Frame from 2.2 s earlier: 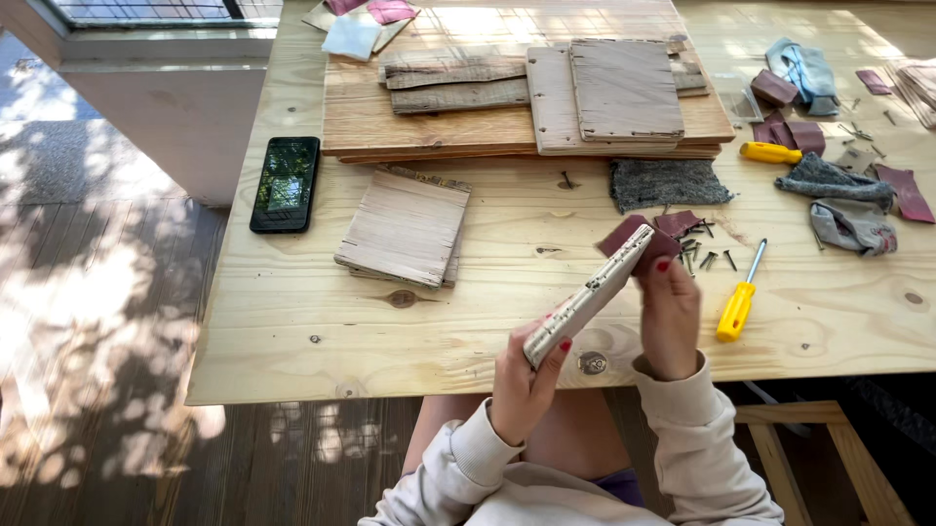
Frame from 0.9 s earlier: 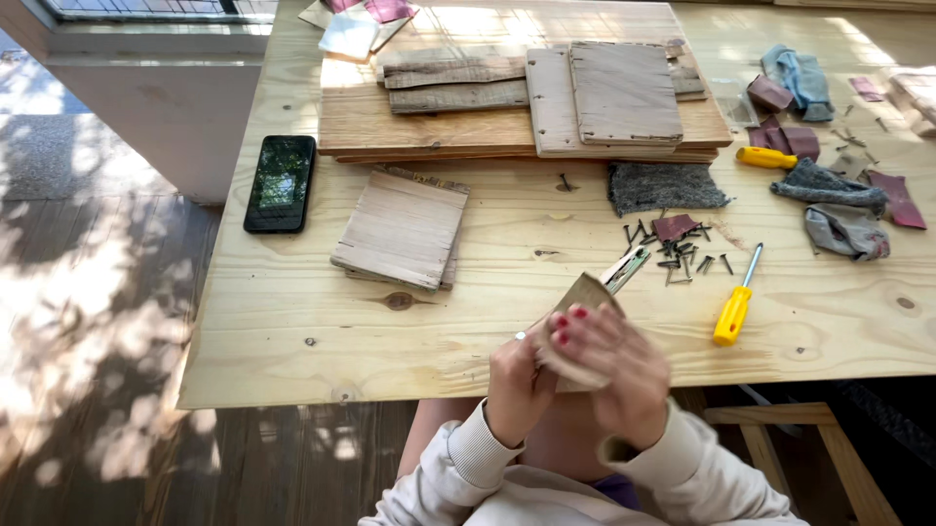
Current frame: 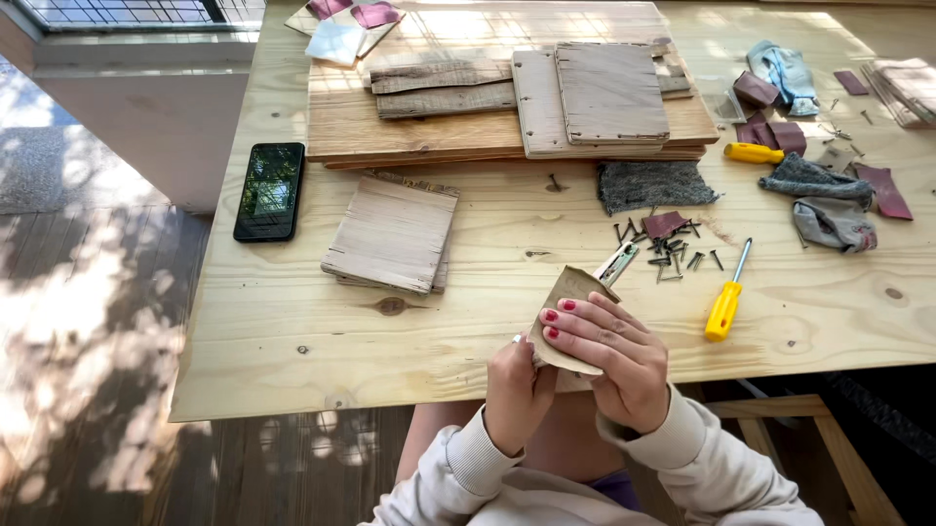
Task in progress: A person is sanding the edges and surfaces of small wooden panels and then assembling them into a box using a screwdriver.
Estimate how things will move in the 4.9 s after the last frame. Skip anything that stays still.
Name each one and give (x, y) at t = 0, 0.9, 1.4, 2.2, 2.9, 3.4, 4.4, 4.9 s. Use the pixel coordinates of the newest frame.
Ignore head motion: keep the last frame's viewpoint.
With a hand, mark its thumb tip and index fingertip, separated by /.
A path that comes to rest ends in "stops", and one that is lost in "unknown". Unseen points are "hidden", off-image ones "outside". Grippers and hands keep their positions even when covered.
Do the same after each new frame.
small plywood panel with green-speckled edges: (579, 302) (572, 301) (584, 299) (573, 309) (564, 299) (560, 301) stops
maroon sandpaper piece with tan backing: (573, 319) (623, 241) (593, 264) (619, 255) (550, 265) (564, 244) (540, 264) (572, 238)
left hand: (540, 360)/(540, 353) (554, 341)/(550, 302) (579, 328)/(589, 312) (638, 396)/(619, 389) (621, 366)/(599, 378) (628, 363)/(607, 376) (616, 366)/(596, 379) (619, 366)/(599, 381)
right hand: (601, 359)/(553, 335) (639, 265)/(606, 244) (608, 280)/(590, 265) (668, 249)/(609, 237) (566, 285)/(572, 296) (592, 250)/(559, 257) (582, 247)/(537, 237) (609, 238)/(566, 229)

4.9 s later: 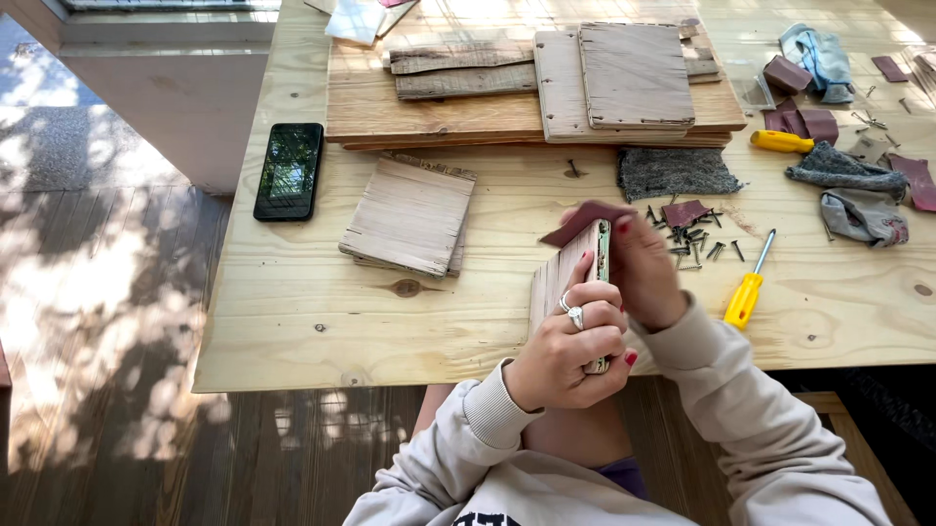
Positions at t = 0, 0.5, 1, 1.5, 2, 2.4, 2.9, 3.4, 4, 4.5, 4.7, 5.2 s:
small plywood panel with green-speckled edges: (570, 285) (569, 281) (565, 287) (557, 283) (557, 282) (551, 280) (511, 302) (576, 278) (569, 287) (553, 295) (562, 280) (577, 294)
maroon sandpaper piece with tan backing: (588, 221) (559, 243) (601, 234) (549, 250) (549, 248) (541, 253) (566, 273) (646, 220) (613, 226) (575, 273) (554, 321) (623, 221)
left hand: (632, 349)/(611, 363) (625, 346)/(601, 359) (624, 351)/(599, 363) (621, 350)/(601, 364) (615, 345)/(593, 358) (591, 350)/(571, 359) (491, 367)/(481, 376) (552, 304)/(516, 259) (547, 315)/(542, 294) (535, 329)/(537, 300) (545, 329)/(545, 294) (564, 320)/(573, 281)
right hand: (625, 221)/(582, 211) (597, 241)/(576, 246) (625, 236)/(603, 223) (576, 250)/(562, 272) (579, 238)/(560, 251) (566, 244)/(542, 241) (579, 265)/(557, 269) (636, 240)/(621, 215) (638, 257)/(609, 220) (616, 309)/(561, 302) (587, 371)/(537, 351) (630, 255)/(596, 245)

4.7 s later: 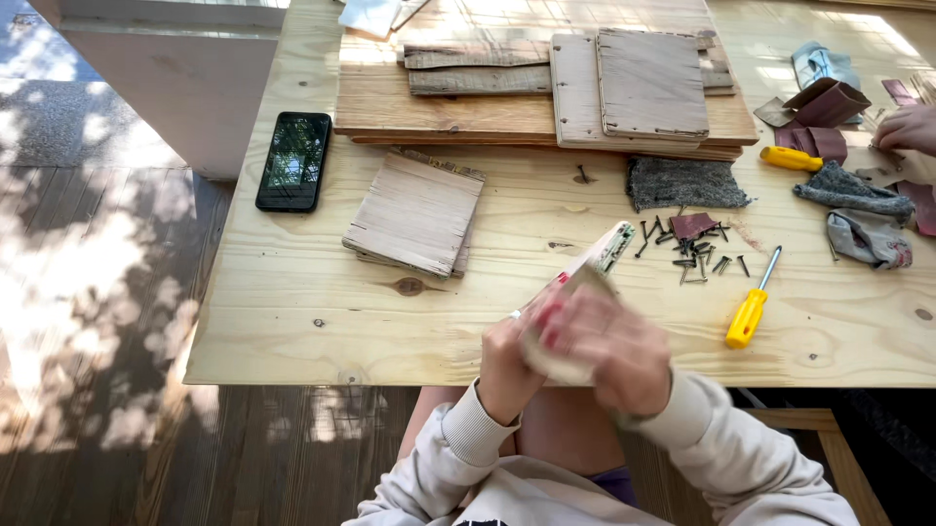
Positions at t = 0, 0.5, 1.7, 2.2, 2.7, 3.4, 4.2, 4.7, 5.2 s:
small plywood panel with green-speckled edges: (575, 281) (591, 296) (581, 281) (504, 259) (525, 287) (532, 293) (590, 296) (584, 304) (585, 316)
maroon sandpaper piece with tan backing: (567, 321) (644, 223) (617, 221) (643, 276) (593, 274) (558, 336) (638, 257) (617, 272) (632, 288)
left hand: (555, 329)/(558, 294) (575, 321)/(587, 282) (565, 312)/(561, 286) (465, 264)/(468, 252) (521, 326)/(512, 286) (534, 345)/(529, 285) (566, 321)/(556, 283) (559, 328)/(569, 304) (561, 340)/(574, 315)
right hand: (600, 374)/(549, 351) (650, 258)/(613, 247) (655, 248)/(626, 259) (681, 267)/(655, 257) (607, 278)/(588, 260) (555, 359)/(534, 339) (650, 275)/(655, 247) (629, 295)/(611, 290) (613, 329)/(591, 326)

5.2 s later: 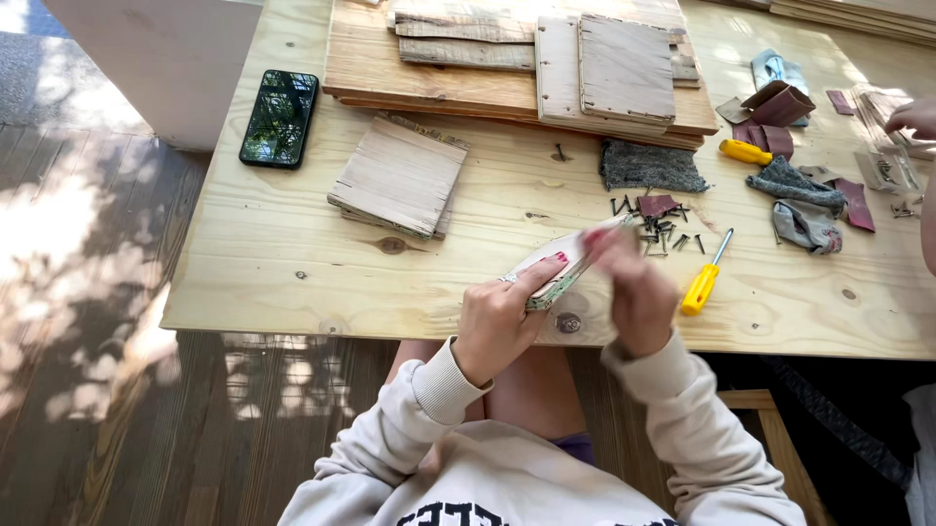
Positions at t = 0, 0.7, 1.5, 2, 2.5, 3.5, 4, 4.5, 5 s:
small plywood panel with green-speckled edges: (567, 263) (566, 264) (570, 258) (394, 166) (388, 167) (405, 165) stops
maroon sandpaper piece with tan backing: (611, 238) (602, 259) (634, 210) (625, 233) (625, 240) (628, 237) (625, 240) (630, 239) (667, 252)
square plywood panel with nail holes and rough edges: (626, 69) (626, 69) (626, 69) (626, 69) (626, 69) (633, 65) (626, 72) (600, 82) (579, 189)
left hand: (541, 296)/(555, 270) (546, 298)/(559, 272) (543, 292)/(553, 263) (355, 167)/(336, 162) (370, 187)/(304, 143) (636, 141)/(652, 64) (650, 144)/(679, 108) (611, 129)/(641, 107) (542, 220)/(557, 191)
right hand: (592, 275)/(572, 274) (607, 286)/(594, 280) (647, 224)/(628, 215) (637, 234)/(620, 224) (642, 244)/(624, 236) (648, 249)/(628, 240) (645, 252)/(626, 242) (649, 250)/(634, 240) (692, 263)/(681, 248)

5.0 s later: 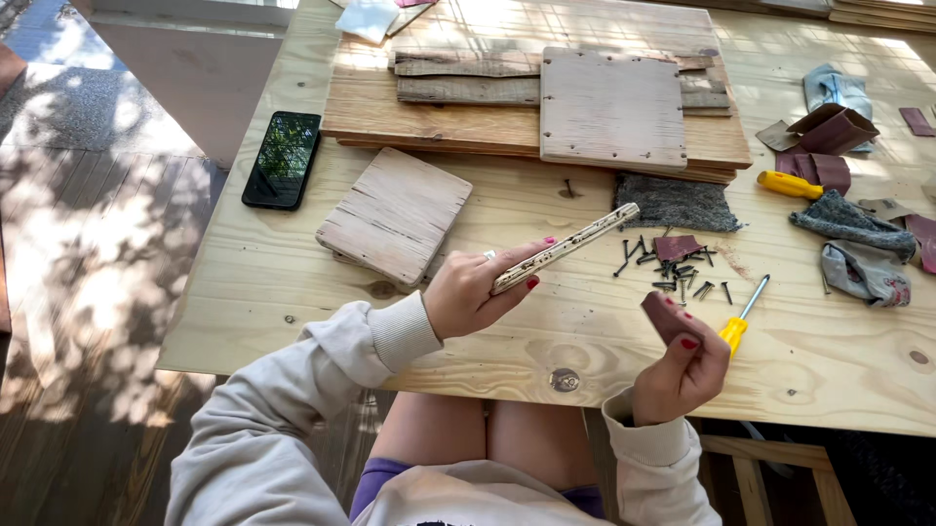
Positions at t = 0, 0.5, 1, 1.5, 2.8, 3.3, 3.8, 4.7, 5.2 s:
maroon sandpaper piece with tan backing: (667, 320) (607, 257) (540, 283) (591, 230) (536, 245) (595, 186) (519, 261) (558, 212) (607, 203)
square plywood panel with nail holes and rough edges: (565, 250) (561, 270) (571, 261) (558, 261) (549, 235) (550, 242) (549, 233) (542, 240) (531, 224)
left hand: (526, 281)/(540, 251) (535, 308)/(551, 269) (529, 320)/(542, 287) (529, 309)/(548, 255) (524, 285)/(518, 282) (523, 287)/(541, 235) (518, 296)/(523, 282) (518, 288)/(533, 236) (516, 265)/(516, 240)
right hand: (693, 337)/(684, 314) (606, 286)/(591, 264) (525, 316)/(502, 306) (580, 252)/(562, 246) (527, 275)/(499, 277) (589, 204)/(570, 198) (514, 294)/(487, 292) (561, 234)/(532, 231) (623, 194)/(611, 170)

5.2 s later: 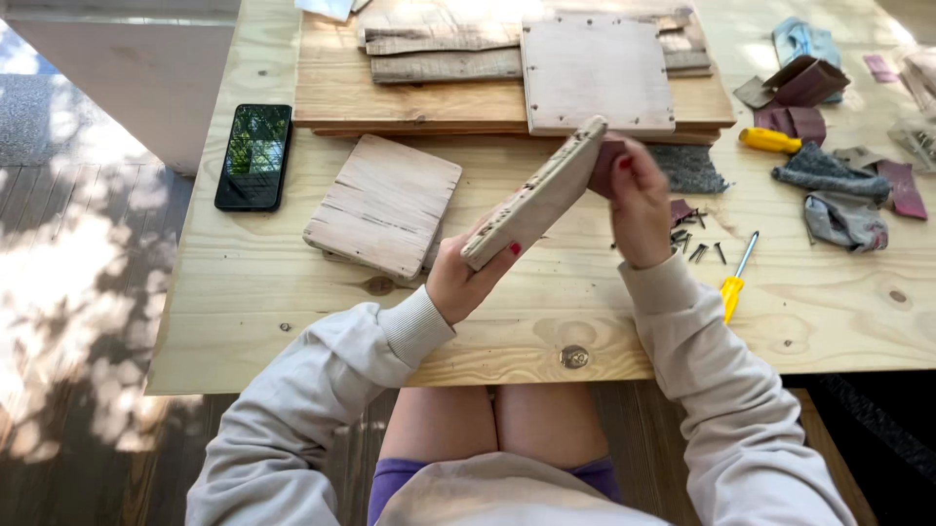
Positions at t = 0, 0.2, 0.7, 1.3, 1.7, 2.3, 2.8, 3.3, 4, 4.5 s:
maroon sandpaper piece with tan backing: (608, 167) (603, 153) (618, 178) (566, 186) (567, 175) (564, 192) (603, 149) (554, 218) (593, 160) (564, 167)
square plywood panel with nail holes and rough edges: (538, 194) (532, 191) (557, 235) (557, 211) (558, 215) (557, 220) (559, 224) (555, 223) (553, 223) (548, 211)
left hand: (524, 239)/(522, 214) (521, 242)/(513, 249) (536, 270)/(538, 266) (531, 266)/(527, 244) (536, 275)/(539, 227) (533, 288)/(522, 268) (531, 284)/(539, 231) (529, 290)/(517, 270) (531, 278)/(537, 231) (528, 267)/(510, 259)
right hand: (625, 156)/(610, 132) (585, 176)/(579, 165) (592, 189)/(594, 170) (557, 231)/(533, 217) (566, 229)/(539, 225) (575, 256)/(536, 254) (597, 185)/(566, 174) (560, 276)/(524, 265) (586, 207)/(553, 195) (601, 163)/(574, 165)

